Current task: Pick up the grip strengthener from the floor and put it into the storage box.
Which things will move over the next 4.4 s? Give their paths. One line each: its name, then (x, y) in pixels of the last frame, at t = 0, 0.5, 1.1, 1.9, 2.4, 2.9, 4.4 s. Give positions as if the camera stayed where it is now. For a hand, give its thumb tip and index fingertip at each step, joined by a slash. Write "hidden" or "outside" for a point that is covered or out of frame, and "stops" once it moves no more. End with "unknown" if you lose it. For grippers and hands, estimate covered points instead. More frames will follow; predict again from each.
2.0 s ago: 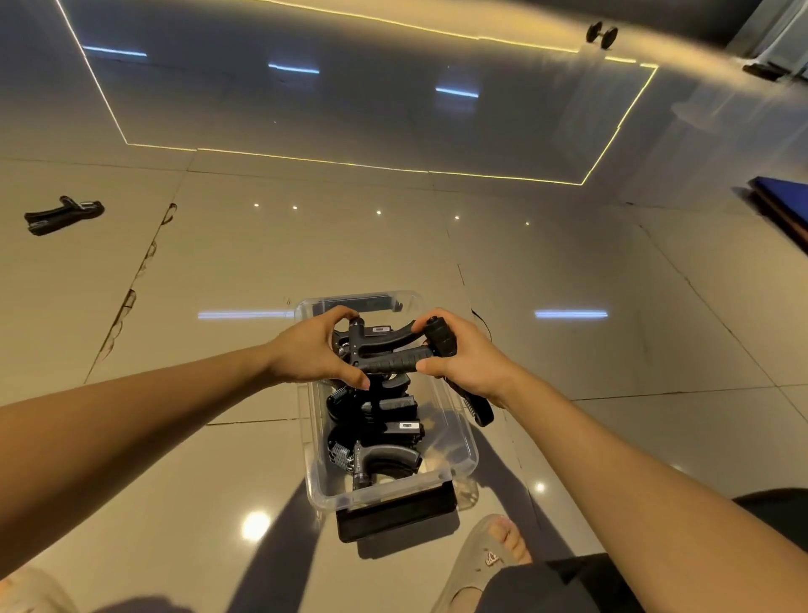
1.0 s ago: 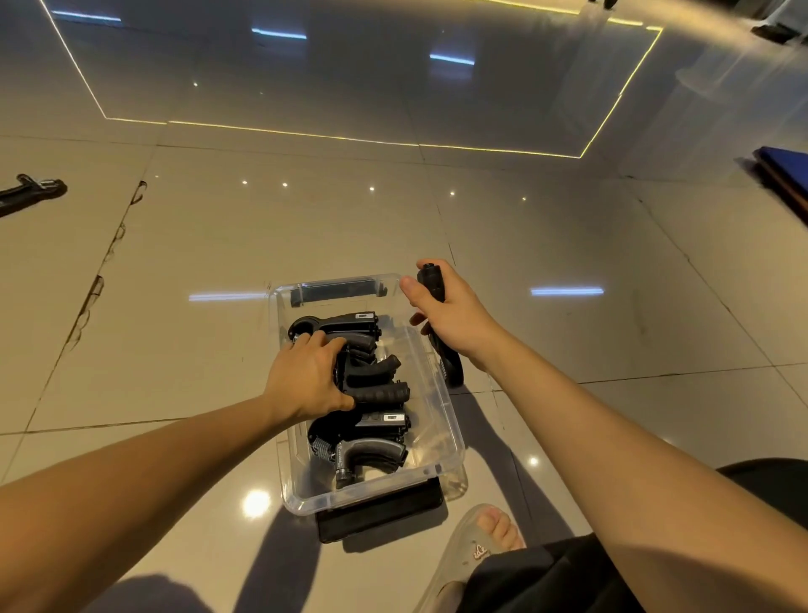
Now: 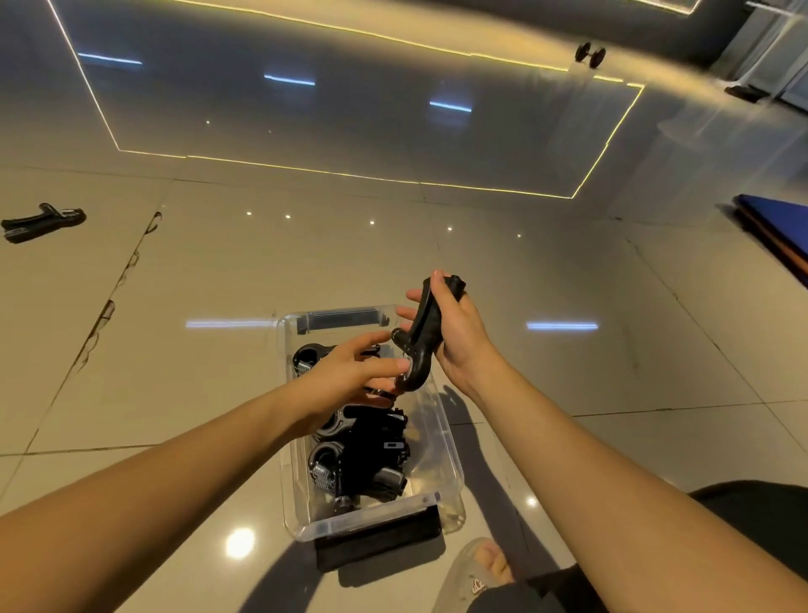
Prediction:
black and gray grip strengthener: (424, 332) (372, 355) (371, 408) (372, 458) (367, 433) (359, 454) (352, 469)
left hand: (409, 366)/(395, 336) (359, 402)/(349, 313) (351, 449)/(357, 361) (353, 482)/(352, 415) (340, 460)/(352, 416) (342, 395)/(345, 412) (296, 457)/(286, 359)
right hand: (431, 275)/(422, 281) (393, 362)/(401, 305) (399, 447)/(393, 387) (399, 488)/(388, 428) (389, 458)/(385, 414) (390, 408)/(390, 419) (383, 479)/(380, 424)

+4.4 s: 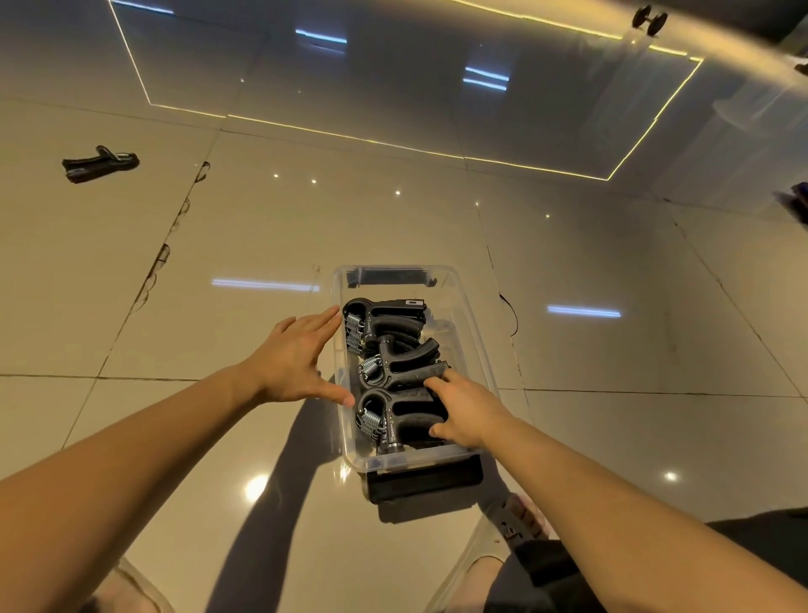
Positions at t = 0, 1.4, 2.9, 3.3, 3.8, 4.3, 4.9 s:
left hand: (356, 397)/(343, 309) (352, 409)/(340, 321) (78, 427)/(60, 296) outside unknown
right hand: (429, 429)/(425, 379) (424, 371)/(427, 355) (163, 307)/(178, 259) outside outside outside outside

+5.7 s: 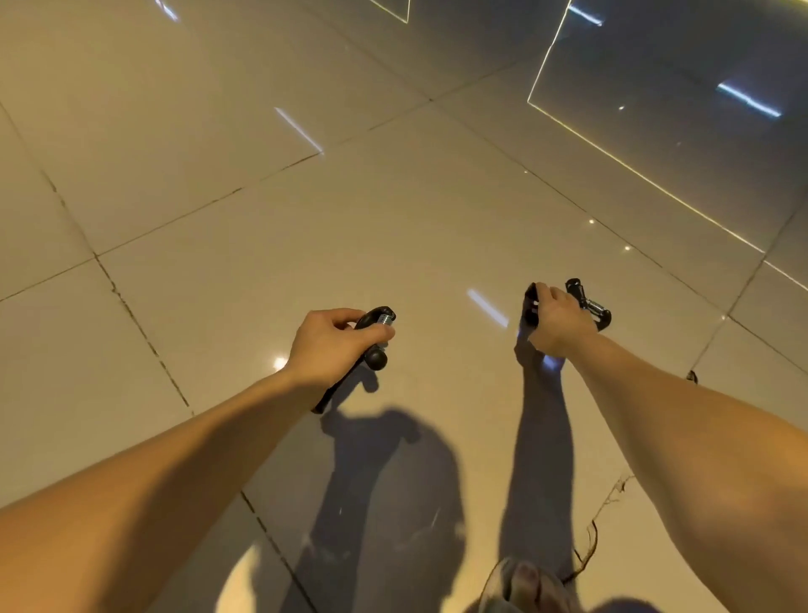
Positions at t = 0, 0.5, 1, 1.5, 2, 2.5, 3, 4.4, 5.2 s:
black grip strengthener: (568, 307) (510, 334) (466, 383) hidden hidden hidden hidden outside outside
black grip strengthener: (359, 353) (331, 360) (248, 466) hidden hidden hidden hidden hidden hidden
left hand: (388, 333)/(385, 334) (366, 342)/(359, 333) (335, 417)/(319, 360) unknown
right hand: (538, 336)/(539, 296) (477, 351)/(501, 327) (431, 357)/(499, 302) unknown

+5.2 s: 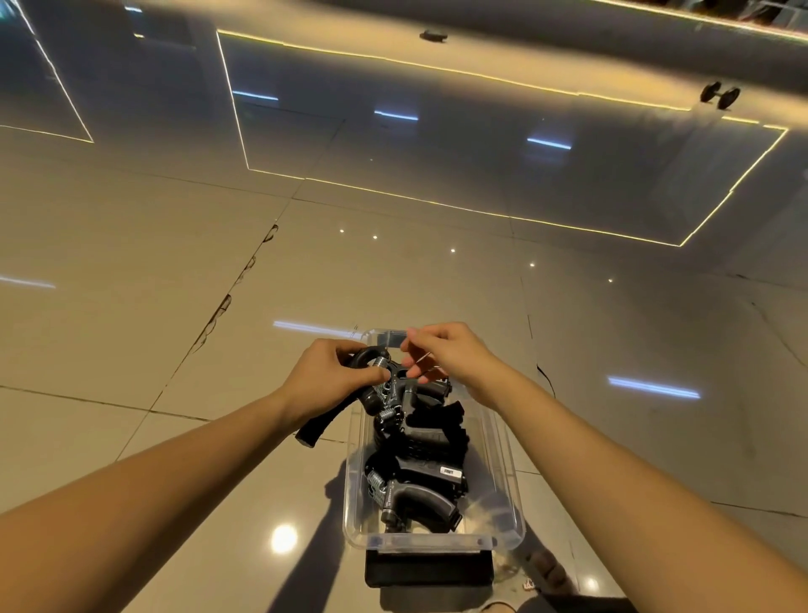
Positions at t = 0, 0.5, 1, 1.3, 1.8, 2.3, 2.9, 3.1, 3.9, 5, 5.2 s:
black grip strengthener: (351, 391) (372, 386) (403, 327) (406, 328) (420, 332) (411, 353) (403, 369) (397, 369) (399, 374) (422, 394) (422, 394)
left hand: (390, 372)/(386, 365) (409, 389)/(396, 340) (398, 356)/(394, 329) (405, 357)/(407, 335) (386, 312)/(383, 307) (386, 333)/(387, 329) (371, 414)/(354, 352) (367, 423)/(358, 350) (369, 418)/(357, 353) (473, 455)/(448, 393) (549, 506)/(512, 426)
right hand: (409, 332)/(404, 350) (405, 354)/(405, 354) (428, 304)/(421, 301) (416, 319)/(405, 307) (406, 330)/(417, 301) (389, 392)/(408, 310) (391, 398)/(403, 347) (381, 395)/(391, 349) (387, 386)/(401, 355) (543, 377)/(552, 373) (612, 416)/(608, 430)

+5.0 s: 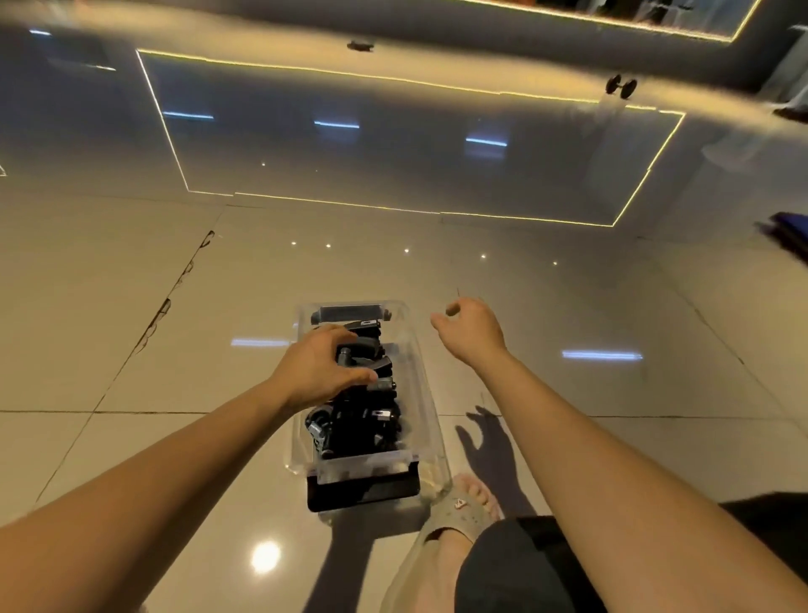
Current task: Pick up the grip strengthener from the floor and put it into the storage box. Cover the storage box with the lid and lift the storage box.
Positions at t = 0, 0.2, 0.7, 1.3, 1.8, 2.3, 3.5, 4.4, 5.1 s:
clear lid with black handle: hidden hidden hidden outside outside outside (465, 326) (357, 367) (368, 369)
left hand: (378, 376)/(359, 335) (430, 395)/(406, 348) (585, 447)/(555, 400) (802, 609)/(764, 555) outside outside (376, 342)/(356, 330) (297, 424)/(252, 441) (341, 436)/(307, 447)
right hand: (436, 312)/(447, 311) (483, 330)/(483, 341) (669, 430)/(670, 431) outside outside outside (437, 322)/(431, 310) (348, 390)/(336, 364) (360, 405)/(351, 383)

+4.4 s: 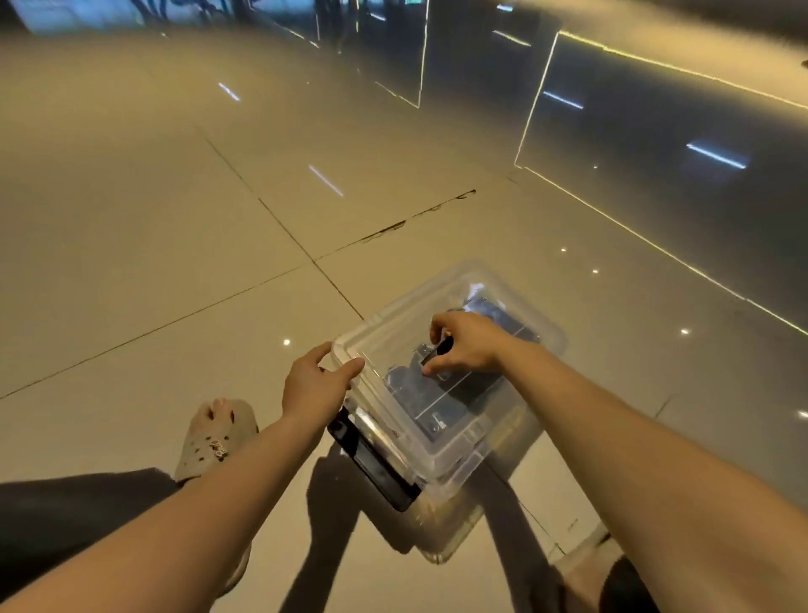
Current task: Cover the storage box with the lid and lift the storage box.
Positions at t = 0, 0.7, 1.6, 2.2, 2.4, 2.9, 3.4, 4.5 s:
clear plastic storage box: (436, 407) (436, 407) (430, 379) (431, 377) (429, 381) (353, 400) outside hidden
clear lid with black handle: (444, 360) (460, 374) (434, 359) (434, 360) (431, 363) (342, 375) outside hidden
left hand: (361, 356)/(333, 341) (384, 398)/(357, 380) (365, 385)/(336, 402) (352, 386)/(339, 384) (350, 395)/(321, 385) (234, 466)/(211, 452) unknown
right hand: (421, 371)/(435, 344) (423, 394)/(436, 371) (503, 327)/(515, 339) (507, 325)/(512, 332) (505, 335)/(513, 343) (432, 320)/(446, 322) outside unknown

